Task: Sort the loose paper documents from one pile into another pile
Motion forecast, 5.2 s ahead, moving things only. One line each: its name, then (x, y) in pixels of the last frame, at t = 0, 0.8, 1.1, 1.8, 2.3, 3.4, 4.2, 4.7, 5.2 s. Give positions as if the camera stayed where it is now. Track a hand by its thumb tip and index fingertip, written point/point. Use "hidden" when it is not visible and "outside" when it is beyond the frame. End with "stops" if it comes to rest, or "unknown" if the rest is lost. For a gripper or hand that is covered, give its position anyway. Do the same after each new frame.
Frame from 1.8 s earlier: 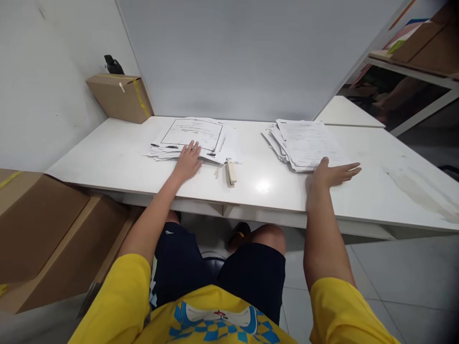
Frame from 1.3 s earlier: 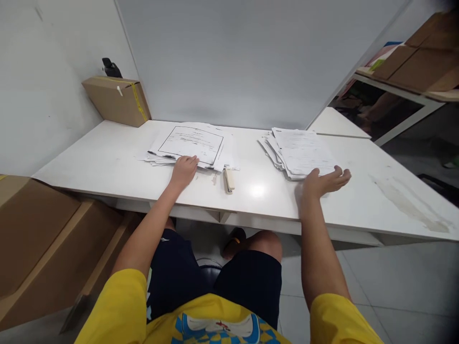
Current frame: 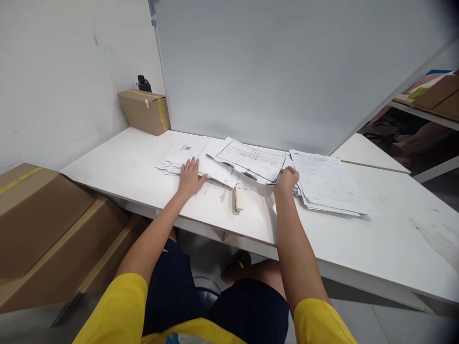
black-bordered certificate: (249, 161) (238, 160) (238, 160) (235, 154) (231, 154) (219, 156) (256, 207) (291, 267) (290, 265)
white sheet with QR code and bold heading: (195, 161) (200, 167) (201, 168) (197, 163) (194, 160) (182, 163) hidden hidden hidden
left hand: (205, 175)/(202, 163) (205, 177)/(208, 170) (207, 179)/(212, 174) (209, 176)/(215, 172) (207, 172)/(208, 171) (206, 171)/(206, 172) (206, 214)/(220, 209) (229, 273)/(239, 274) (224, 258)/(240, 252)
right hand: (280, 169)/(287, 167) (265, 172)/(269, 166) (266, 171)/(271, 165) (263, 169)/(267, 161) (260, 168)/(262, 161) (250, 169)/(251, 164) (293, 222)/(289, 204) (336, 282)/(333, 255) (336, 280)/(339, 250)

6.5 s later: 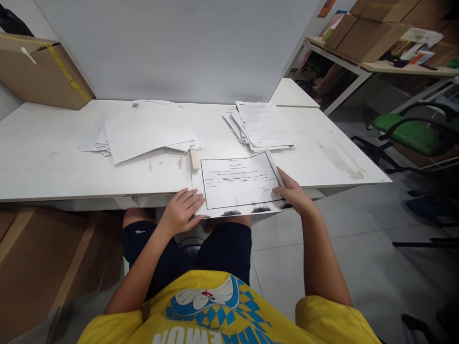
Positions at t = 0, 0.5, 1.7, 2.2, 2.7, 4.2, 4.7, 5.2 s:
black-bordered certificate: (239, 184) (236, 183) (274, 172) (271, 125) (269, 125) (262, 128) stops
faint sheet with QR code and two stamps: (149, 130) (149, 130) (149, 130) (149, 130) (149, 130) (110, 140) (71, 152) (65, 183)
densely printed sheet with QR code and stamps: hidden hidden hidden hidden hidden (150, 129) (150, 129) (160, 111)
left hand: (202, 213)/(207, 200) (191, 169)/(198, 166) (181, 165)/(187, 154) (182, 166)/(189, 163) (181, 168)/(188, 166) (89, 153)/(88, 145) (76, 166)/(76, 160) (76, 206)/(58, 200)
right hand: (273, 188)/(274, 167) (273, 189)/(274, 172) (317, 172)/(316, 167) (285, 149)/(291, 152) (267, 146)/(286, 139) (170, 153)/(168, 140) (169, 150)/(169, 146) (187, 119)/(183, 114)

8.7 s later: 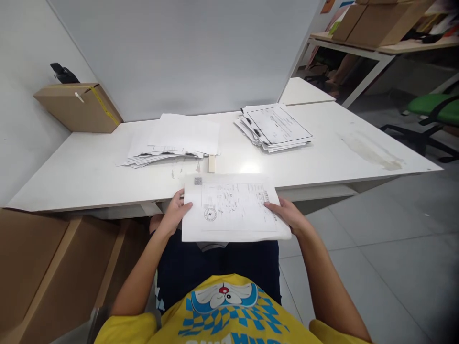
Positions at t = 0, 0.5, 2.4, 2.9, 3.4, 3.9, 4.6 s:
densely printed sheet with QR code and stamps: (233, 207) (258, 204) (277, 124) stops
white sheet with round stamp: (186, 134) (186, 134) (186, 134) (186, 134) (186, 134) (186, 134) (177, 134)
left hand: (196, 201)/(190, 189) (203, 177)/(214, 167) (203, 180)/(216, 169) (195, 172)/(204, 163) (180, 161)/(181, 157) (177, 157)/(170, 148) (180, 161)/(182, 158)
right hand: (262, 202)/(263, 199) (288, 200)/(287, 197) (290, 138)/(303, 133) (284, 138)/(317, 133) (294, 134)/(313, 126) (214, 157)/(212, 145) (214, 151)/(211, 148)

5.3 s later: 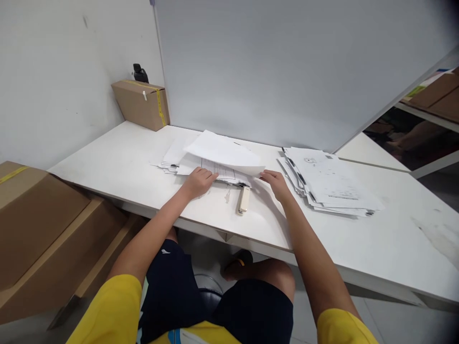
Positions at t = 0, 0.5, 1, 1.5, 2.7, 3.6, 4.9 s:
white sheet with round stamp: (224, 153) (221, 156) (161, 102) (221, 146) (219, 166) hidden hidden
white sheet with QR code and round stamp: hidden hidden (224, 156) (277, 149) (268, 146) (175, 180) (314, 218)
left hand: (209, 178)/(217, 177) (207, 174)/(212, 170) (160, 154)/(162, 149) (197, 151)/(192, 155) (203, 141)/(199, 141) (79, 120)/(67, 146) (289, 189)/(282, 172)
right hand: (259, 172)/(257, 177) (256, 173)/(255, 173) (250, 171)/(249, 171) (313, 161)/(305, 165) (308, 159)/(300, 160) (273, 172)/(264, 164) (369, 231)/(367, 226)

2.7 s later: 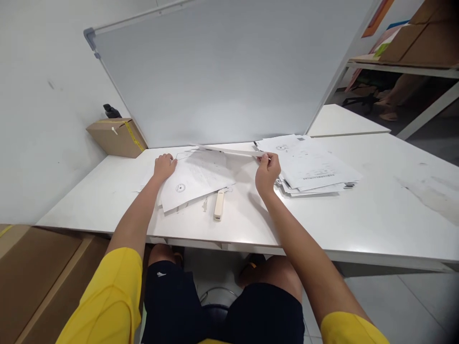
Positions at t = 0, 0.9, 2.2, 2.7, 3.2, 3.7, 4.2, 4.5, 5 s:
white sheet with QR code and round stamp: (229, 152) (124, 215) (282, 212) (283, 202) (267, 285) (268, 268) (271, 273) (269, 267) (283, 259)
left hand: (176, 160)/(174, 161) outside/(11, 217) (245, 191)/(235, 177) (243, 180)/(234, 168) (214, 243)/(206, 216) (210, 227)/(207, 209) (213, 230)/(218, 219) (214, 223)/(218, 211) (235, 212)/(240, 199)
right hand: (266, 154)/(262, 157) (231, 178)/(225, 171) (341, 212)/(341, 207) (354, 223)/(349, 211) (328, 294)/(320, 273) (325, 283)/(322, 263) (332, 292)/(327, 272) (330, 285)/(326, 266) (336, 278)/(332, 260)

